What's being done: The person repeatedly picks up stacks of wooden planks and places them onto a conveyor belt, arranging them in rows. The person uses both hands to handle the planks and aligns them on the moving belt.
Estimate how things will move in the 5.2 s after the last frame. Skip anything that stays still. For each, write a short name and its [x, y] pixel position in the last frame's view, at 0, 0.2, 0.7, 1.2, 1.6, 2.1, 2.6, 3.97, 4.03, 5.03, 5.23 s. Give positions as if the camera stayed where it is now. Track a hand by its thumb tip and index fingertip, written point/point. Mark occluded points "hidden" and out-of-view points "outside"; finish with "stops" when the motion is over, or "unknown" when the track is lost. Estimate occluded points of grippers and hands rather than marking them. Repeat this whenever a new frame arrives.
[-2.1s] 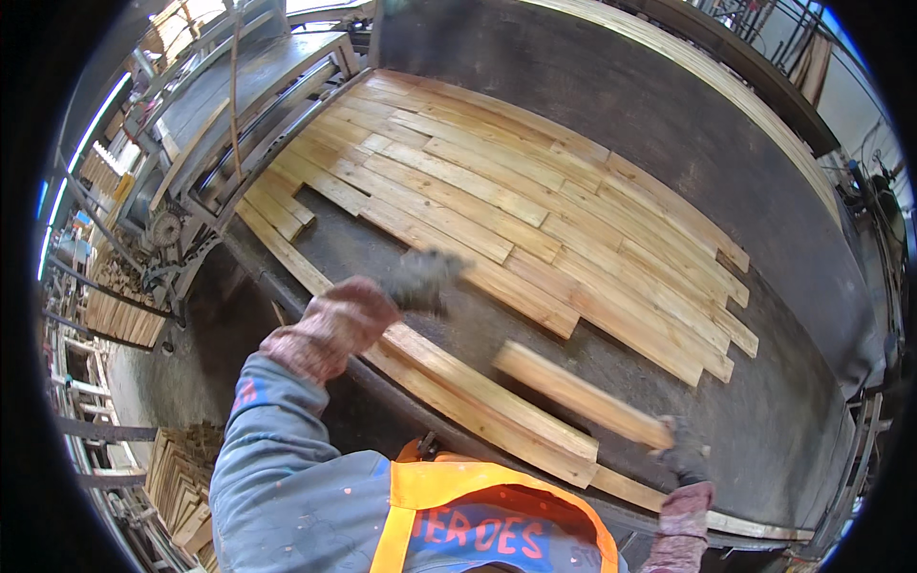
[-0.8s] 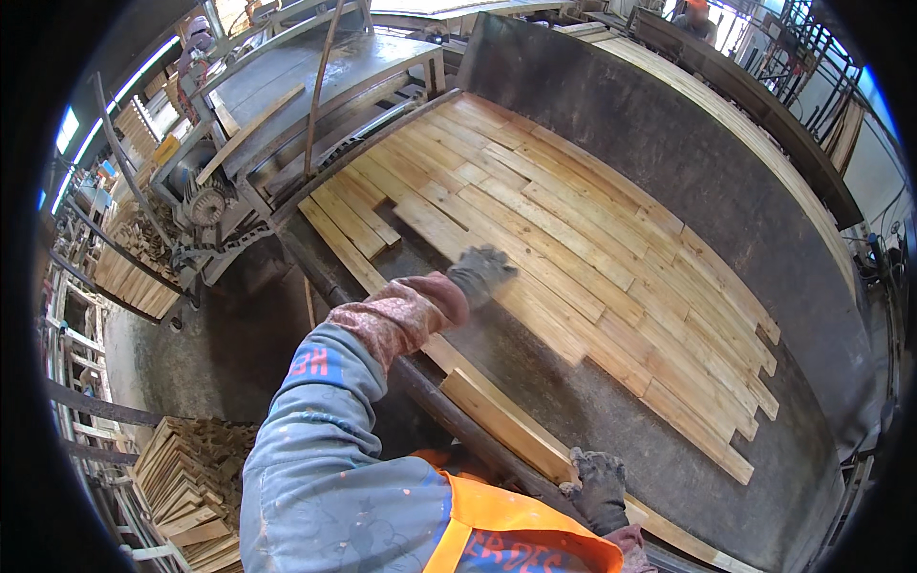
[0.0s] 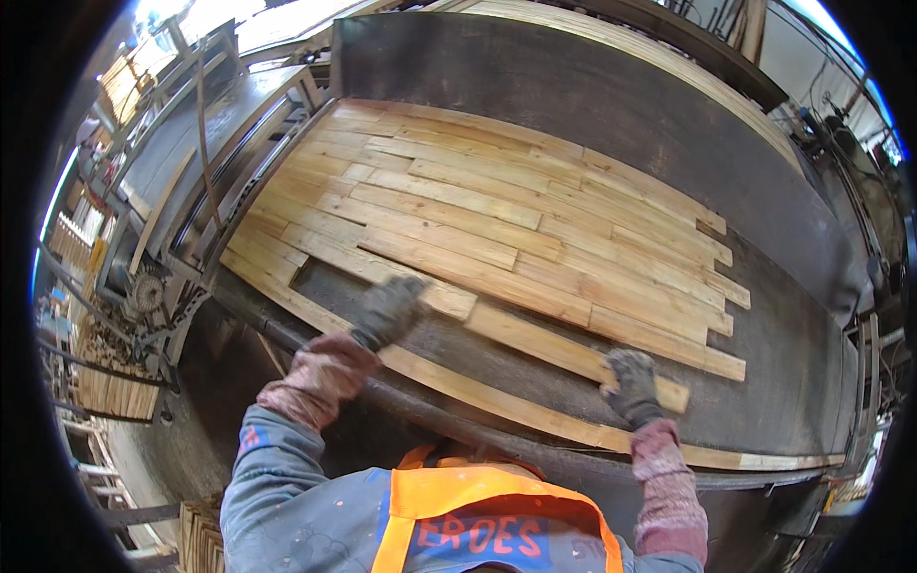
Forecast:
light brown wooden plank: [573, 354] [581, 343] [629, 330] stops
left hand: [423, 312]/[423, 282] [505, 365]/[520, 338] [549, 361]/[568, 334] [636, 436]/[637, 423] outside outside outside outside outside outside outside
right hand: [607, 388]/[609, 364] [572, 362]/[575, 342] [626, 450]/[648, 436] [599, 559]/[616, 554] outside outside outside outside outside outside outside

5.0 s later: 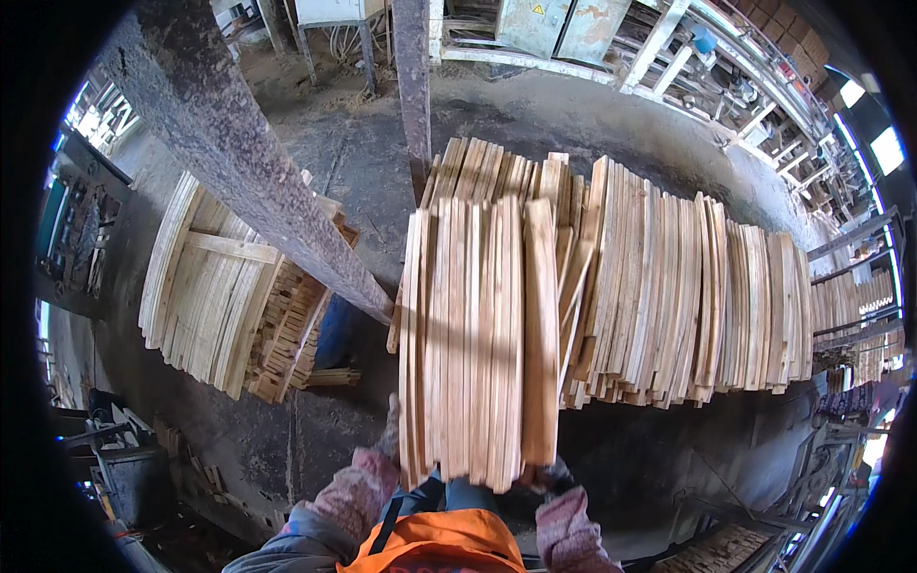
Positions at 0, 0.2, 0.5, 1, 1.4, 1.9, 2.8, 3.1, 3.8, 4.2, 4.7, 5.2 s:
bundle of wooden planks: [477, 341] [478, 365] [479, 363] [474, 378] [500, 344] [523, 486] hidden outside outside stops
left hand: [394, 393]/[435, 400] [394, 407]/[429, 411] [401, 374]/[430, 378] [330, 424]/[360, 426] [327, 407]/[361, 410] [306, 386]/[356, 401] outside outside unknown
right hand: [526, 444]/[513, 438] [529, 457]/[518, 451] [553, 465]/[543, 459] [558, 473]/[549, 464] [572, 475]/[568, 460] outside unknown

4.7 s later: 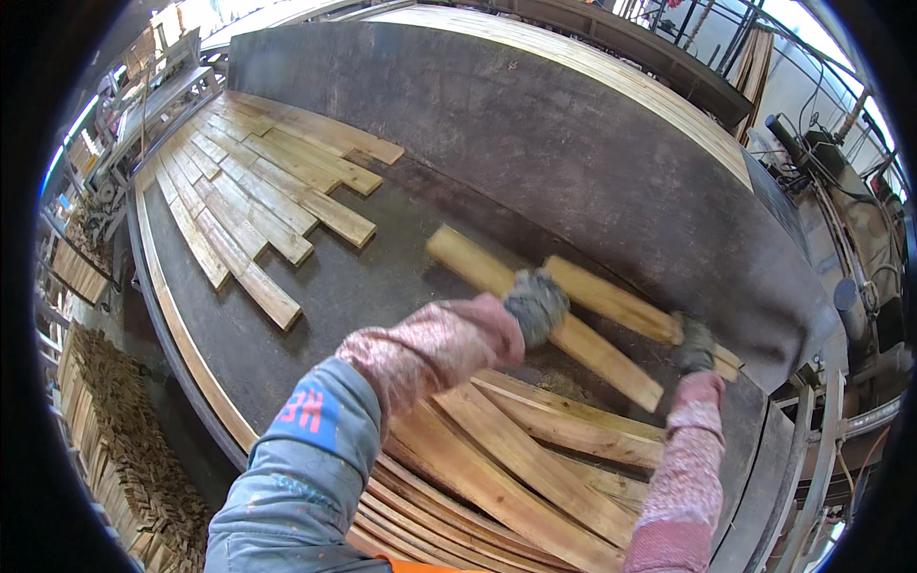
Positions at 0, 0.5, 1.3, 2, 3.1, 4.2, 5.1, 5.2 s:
tan wooden plank: [545, 318] [502, 214] [497, 205] stops
pale wooden plank: [640, 317] [712, 452] [725, 497] [706, 505] [766, 404] stops
brown wooden plank: [570, 405] [570, 405] [606, 390] [663, 353] [667, 317] stops
yellowish wooden plank: hidden [564, 421] [564, 421] [564, 421] [541, 344] [454, 205] [458, 212] [462, 213]
golden wooden plank: hidden hidden hidden hidden [611, 440] [553, 401] [671, 415] [696, 404]
left hand: [544, 311]/[546, 304] [472, 203]/[477, 179] [591, 400]/[626, 382] [666, 361]/[677, 339] [561, 366]/[587, 336] [465, 227]/[463, 180] [487, 266]/[492, 227] [518, 390]/[564, 357]
right hand: [668, 349]/[676, 318] [711, 522]/[734, 497] [708, 538]/[716, 527] [722, 513]/[717, 505] [628, 502]/[634, 476] [657, 490]/[659, 475] [714, 482]/[710, 475] [712, 493]/[705, 487]

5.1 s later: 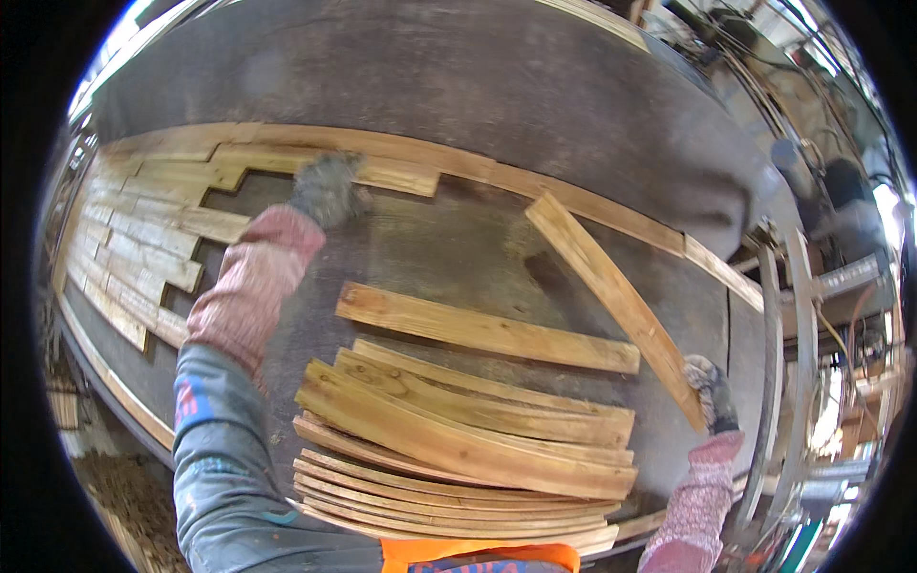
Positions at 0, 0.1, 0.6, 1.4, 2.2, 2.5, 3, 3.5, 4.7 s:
golden wooden plank: [623, 305] [647, 289] [668, 297] [547, 215] stops
orange-brown wooden plank: [487, 329] [487, 329] [502, 335] [484, 328] [669, 379] [682, 366] [666, 373] [709, 300] [721, 291]
yellowish wooden plank: [466, 430] [466, 430] [466, 430] [466, 430] [466, 430] [466, 430] [466, 430] [461, 444] [365, 221]
golden brown wooden plank: hidden hidden hidden hidden hidden hidden hidden [536, 394] [471, 390]
left hand: [372, 209]/[366, 168] [444, 330]/[481, 280] [423, 345]/[458, 292] [415, 340]/[439, 293] [532, 398]/[552, 342] [584, 394]/[595, 350] [568, 374]/[613, 298] [479, 485]/[512, 430] [387, 228]/[400, 206]
right hand: [692, 366]/[686, 358] [694, 378]/[685, 372] [691, 305]/[687, 294] [576, 233]/[562, 244] [704, 384]/[732, 374] [662, 388]/[658, 378] [682, 392]/[678, 384] [711, 300]/[707, 298] [564, 426]/[557, 397]

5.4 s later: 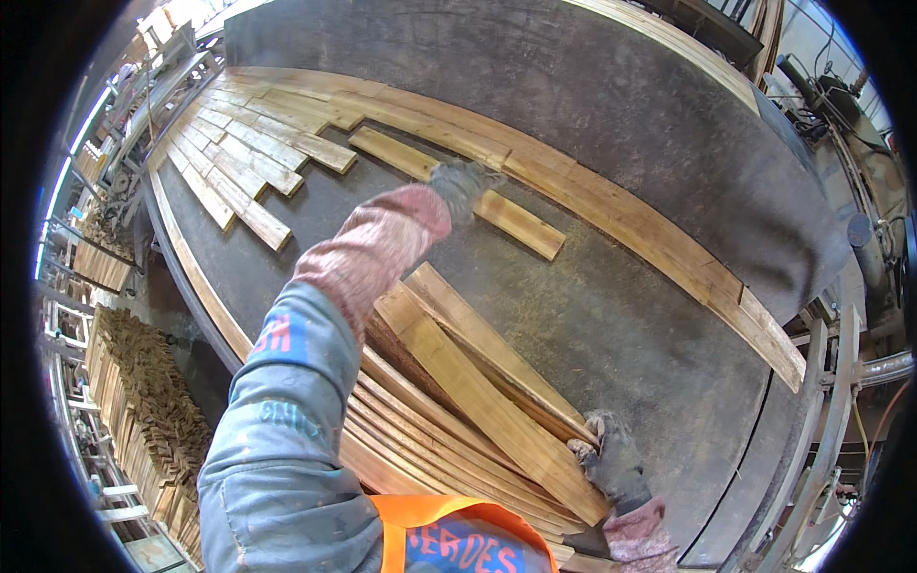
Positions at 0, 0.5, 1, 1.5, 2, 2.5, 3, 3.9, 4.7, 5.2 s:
yellowish wooden plank: [458, 193] [468, 194] [446, 181] [445, 179] [458, 164] stops
golden brown wooden plank: [502, 355] [576, 332] [552, 307] [609, 237] [648, 289] [654, 278] stops
tan wooden plank: [487, 401] [487, 401] [487, 401] [487, 401] [487, 401] [530, 353] [542, 354] [418, 177] [403, 169] [403, 169]
light wooden plank: hidden hidden hidden [497, 403] [497, 403] [497, 403] [497, 403] [573, 333] [682, 379] [721, 405]
orange-brown wooden plank: hidden hidden hidden [485, 419] [485, 419] [485, 419] [485, 419] [485, 419] [494, 412] [544, 332]
left hand: [471, 223]/[501, 185] [457, 409]/[470, 363] [578, 320]/[577, 312] [441, 176]/[447, 165] [471, 194]/[480, 172] [459, 342]/[495, 300] [465, 339]/[494, 298] [413, 192]/[433, 163] [469, 434]/[519, 393] [517, 360]/[551, 316]
right hand: [577, 443]/[592, 423] [646, 391]/[648, 386] [532, 251]/[550, 213] [703, 321]/[673, 325] [717, 381]/[734, 355] [660, 355]/[670, 339] [663, 406]/[683, 382] [616, 431]/[643, 378] [704, 408]/[680, 381] [737, 413]/[734, 409]

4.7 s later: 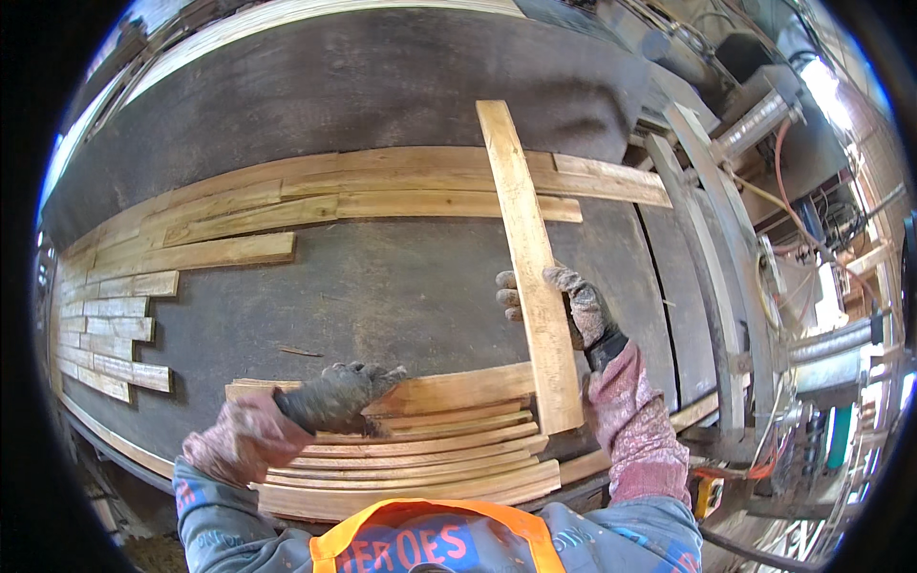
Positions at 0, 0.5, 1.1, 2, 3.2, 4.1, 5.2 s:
light wooden plank: [530, 265] [603, 261] [636, 216] [628, 216] stops
orange-brown wooden plank: [394, 397] [386, 307] [399, 307] [425, 224] stops
tan wooden plank: hidden [424, 391] [424, 391] [394, 395] [303, 301] [276, 271] hidden
orange-tan wooden plank: hidden hidden hidden hidden [367, 397] [454, 307] [260, 289]
light brown wooden plank: hidden hidden hidden hidden hidden [408, 402] [360, 402]
left hand: [380, 428]/[395, 369] [377, 343]/[380, 291] [404, 316]/[402, 290] [358, 305]/[354, 260] [287, 295]/[287, 283] [351, 335]/[349, 288] [269, 294]/[269, 275]
right hand: [552, 275]/[518, 268] [620, 258]/[616, 256] [622, 212]/[623, 223] [485, 394]/[468, 355] [463, 399]/[465, 364] [567, 332]/[574, 309] [480, 398]/[474, 390]

